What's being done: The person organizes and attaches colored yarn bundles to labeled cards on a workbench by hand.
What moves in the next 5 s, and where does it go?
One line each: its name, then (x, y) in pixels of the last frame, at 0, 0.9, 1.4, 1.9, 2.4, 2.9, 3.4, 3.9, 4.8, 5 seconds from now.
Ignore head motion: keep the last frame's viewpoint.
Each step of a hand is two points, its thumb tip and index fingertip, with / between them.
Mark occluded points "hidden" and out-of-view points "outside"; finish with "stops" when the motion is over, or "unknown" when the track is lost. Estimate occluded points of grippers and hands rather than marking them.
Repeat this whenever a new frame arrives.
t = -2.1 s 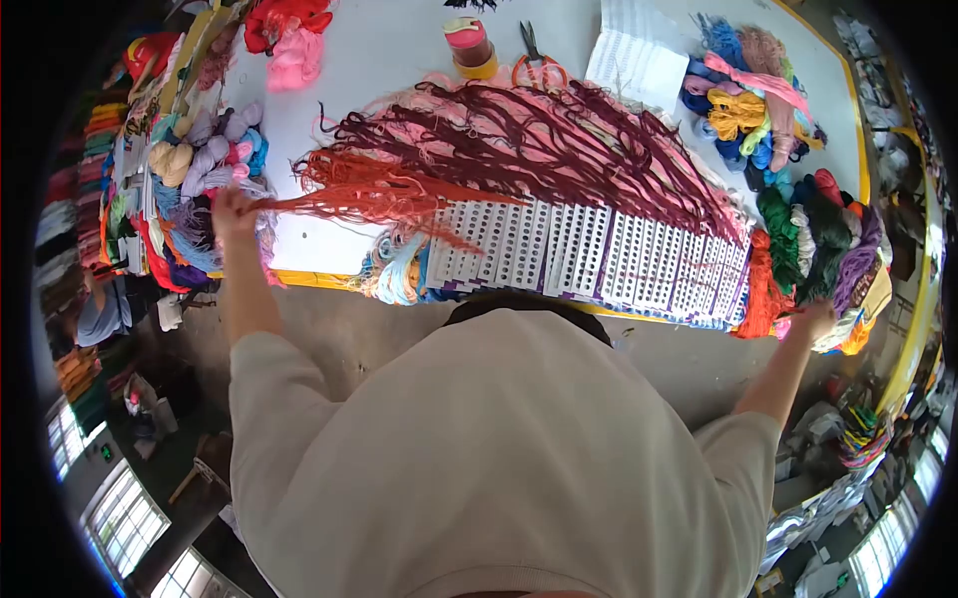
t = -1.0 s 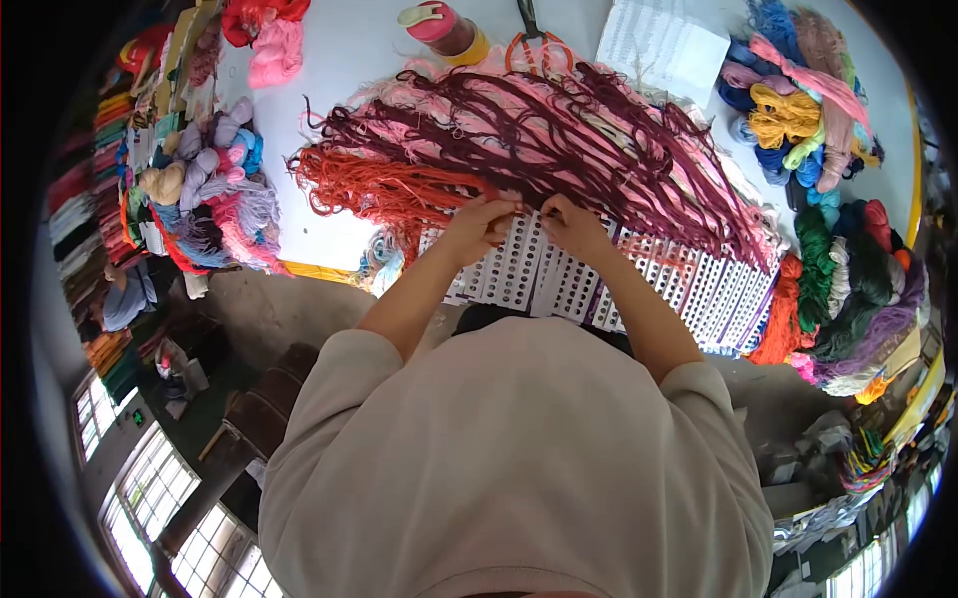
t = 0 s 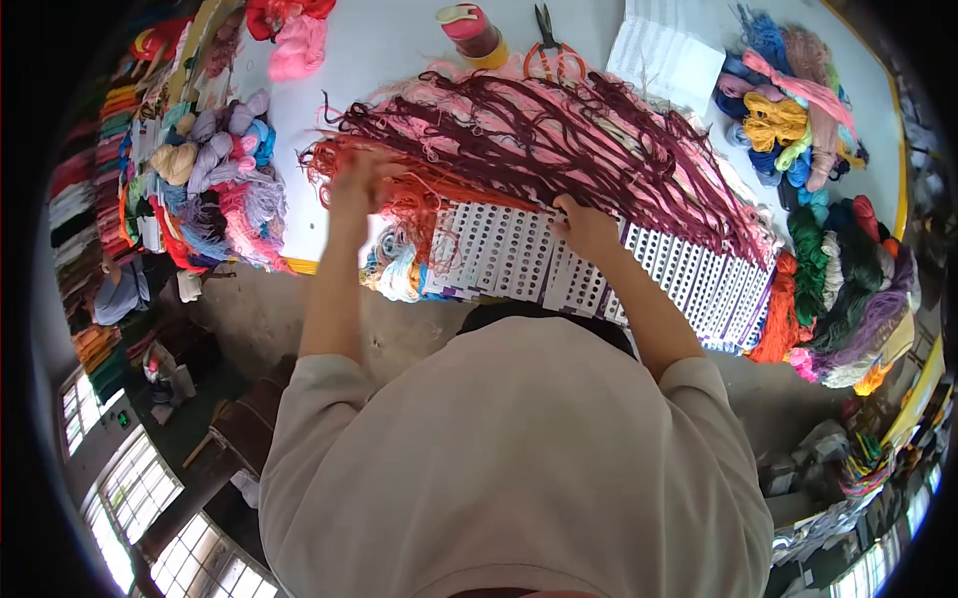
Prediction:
loose orange-red yarn strands: (419, 182) (402, 298) (400, 298) (413, 288) (422, 303) (434, 294) (457, 279) (419, 257) (464, 203) (486, 219)
left hand: (369, 154)/(384, 159) (402, 279)/(441, 285) (415, 304)/(438, 306) (420, 278)/(445, 281) (405, 291)/(460, 277) (424, 275)/(466, 272) (457, 264)/(497, 252) (402, 202)/(424, 206) (511, 199)/(518, 206) (562, 218)/(557, 229)
right hand: (555, 228)/(563, 210) (452, 303)/(449, 298) (454, 319)/(448, 311) (457, 302)/(451, 290) (459, 301)/(456, 286) (485, 295)/(479, 289) (489, 279)/(486, 264) (560, 280)/(553, 277) (648, 229)/(646, 225) (580, 214)/(581, 212)

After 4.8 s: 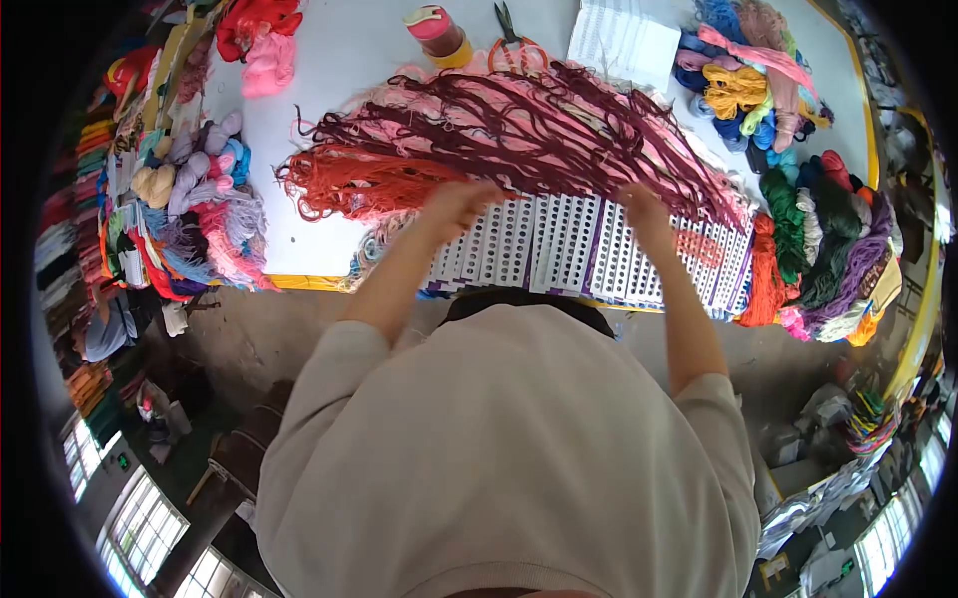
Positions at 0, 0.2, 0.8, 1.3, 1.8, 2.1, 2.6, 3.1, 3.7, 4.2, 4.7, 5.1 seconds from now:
loose orange-red yarn strands: (442, 194) (464, 210) (473, 192) (481, 198) (422, 187) (462, 222) (459, 267) (448, 280) (465, 287) (417, 212) (408, 187) (477, 208)
left hand: (487, 186)/(495, 193) (538, 201)/(534, 213) (517, 185)/(523, 187) (488, 182)/(488, 191) (407, 157)/(437, 161) (443, 199)/(509, 184) (454, 248)/(506, 231) (421, 234)/(480, 237) (459, 275)/(511, 267) (271, 177)/(269, 188) (314, 172)/(321, 169) (554, 203)/(549, 206)
right hand: (624, 201)/(621, 197) (556, 194)/(556, 192) (555, 199)/(554, 197) (546, 205)/(557, 195) (535, 202)/(540, 183) (493, 225)/(493, 209) (491, 267)/(484, 257) (511, 262)/(505, 256) (502, 288)/(494, 279) (768, 256)/(761, 253) (790, 239)/(788, 234) (570, 195)/(569, 194)

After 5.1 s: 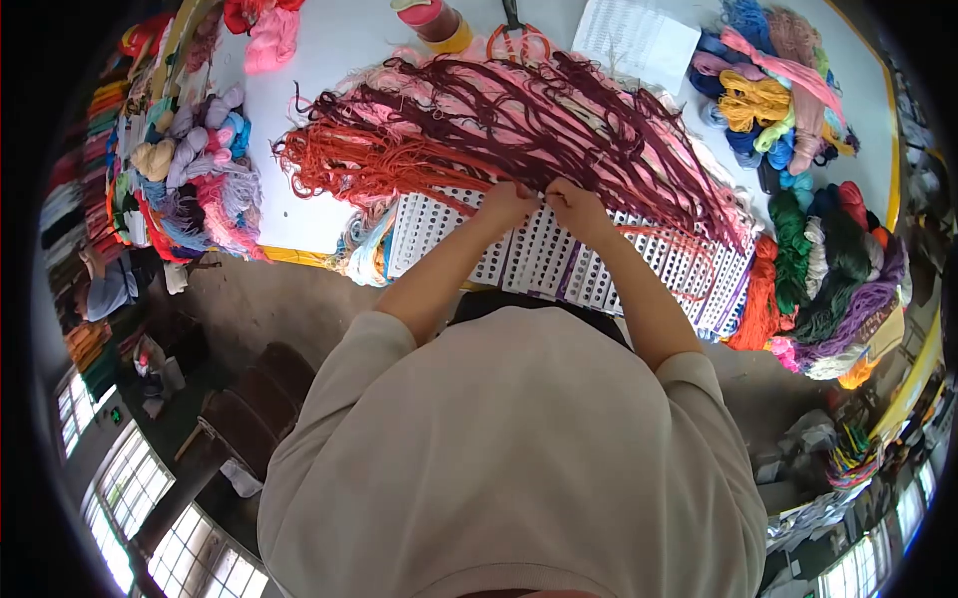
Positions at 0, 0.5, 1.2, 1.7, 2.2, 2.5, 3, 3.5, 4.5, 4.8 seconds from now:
loose orange-red yarn strands: (457, 202) (464, 195) (469, 197) (416, 172) (445, 210) (449, 264) (441, 299) (444, 304) (478, 314) (478, 303)
left hand: (538, 203)/(533, 205) (527, 191)/(527, 197) (540, 198)/(549, 195) (358, 154)/(363, 155) (410, 185)/(448, 169) (434, 259)/(483, 228) (424, 284)/(471, 274) (408, 273)/(470, 267) (461, 296)/(520, 282) (457, 280)/(509, 270)
right hand: (555, 197)/(554, 195) (552, 198)/(554, 196) (547, 201)/(547, 197) (545, 210)/(554, 193) (510, 216)/(515, 202) (474, 272)/(474, 255) (470, 302)/(467, 295) (492, 303)/(487, 298) (487, 314)/(485, 304) (513, 306)/(505, 304)

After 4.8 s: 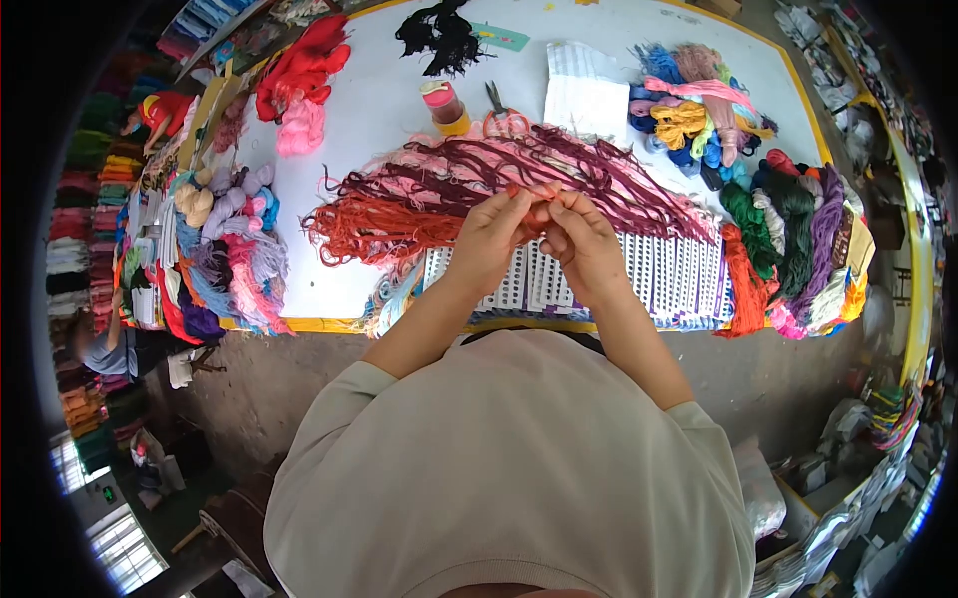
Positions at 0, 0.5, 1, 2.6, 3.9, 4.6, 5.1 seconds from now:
loose orange-red yarn strands: (533, 212) (456, 213) (438, 203) (494, 223) (532, 219) stops
left hand: (519, 192)/(549, 191) (329, 187)/(334, 182) (358, 196)/(364, 190) (482, 205)/(480, 213) (527, 200)/(553, 197) (516, 191)/(548, 196) (521, 194)/(553, 198)
right hand: (557, 205)/(551, 205) (750, 234)/(746, 237) (764, 234)/(761, 232) (559, 231)/(566, 224) (544, 219)/(540, 218) (562, 215)/(557, 210) (557, 216)/(551, 213)

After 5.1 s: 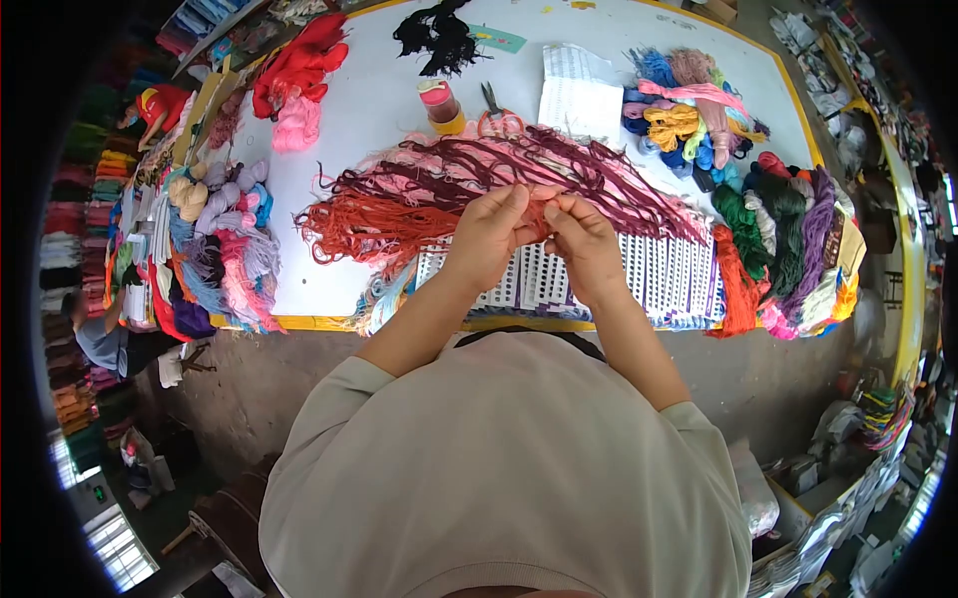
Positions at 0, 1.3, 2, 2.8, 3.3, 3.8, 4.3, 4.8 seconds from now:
loose orange-red yarn strands: (534, 215) (554, 204) (406, 238) (551, 254) (547, 248) (472, 234) (459, 202) (573, 201)
left hand: (519, 186)/(549, 192) (548, 174)/(567, 181) (254, 213)/(253, 217) (559, 227)/(560, 231) (551, 211)/(559, 210) (460, 194)/(456, 201) (425, 157)/(482, 149) (437, 185)/(462, 192)
right hand: (553, 209)/(547, 206) (577, 200)/(572, 194) (817, 266)/(814, 264) (569, 221)/(571, 221) (568, 223)/(567, 223) (563, 233)/(568, 223) (550, 201)/(551, 186) (751, 204)/(746, 205)

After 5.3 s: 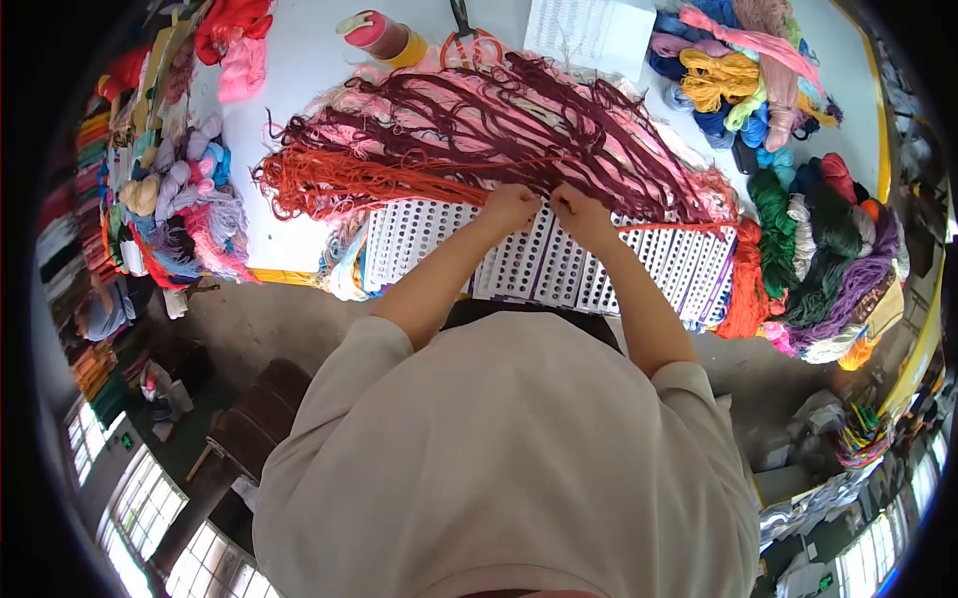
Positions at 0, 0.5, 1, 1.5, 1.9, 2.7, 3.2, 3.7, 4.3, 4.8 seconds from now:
loose orange-red yarn strands: (599, 224) (607, 209) (581, 209) (441, 177) (347, 548) stops
thick orange-red yarn skein: (747, 284) (747, 284) (747, 284) (747, 284) (747, 284) (754, 414) (546, 428) (591, 491) (604, 527) (562, 534)
left hand: (537, 201)/(535, 207) (506, 188)/(507, 195) (542, 207)/(548, 212) (339, 163)/(336, 169) (389, 208)/(393, 203) (487, 305)/(503, 284) (522, 455)/(546, 416) (520, 521)/(521, 526) (559, 567)/(561, 560) outside
right hand: (558, 202)/(559, 200) (555, 204)/(557, 201) (549, 208)/(550, 200) (547, 217)/(559, 199) (704, 221)/(708, 208) (750, 421)/(771, 428) (569, 502)/(589, 512) (622, 502)/(627, 519) (643, 521)/(655, 507) (614, 480)/(606, 452)

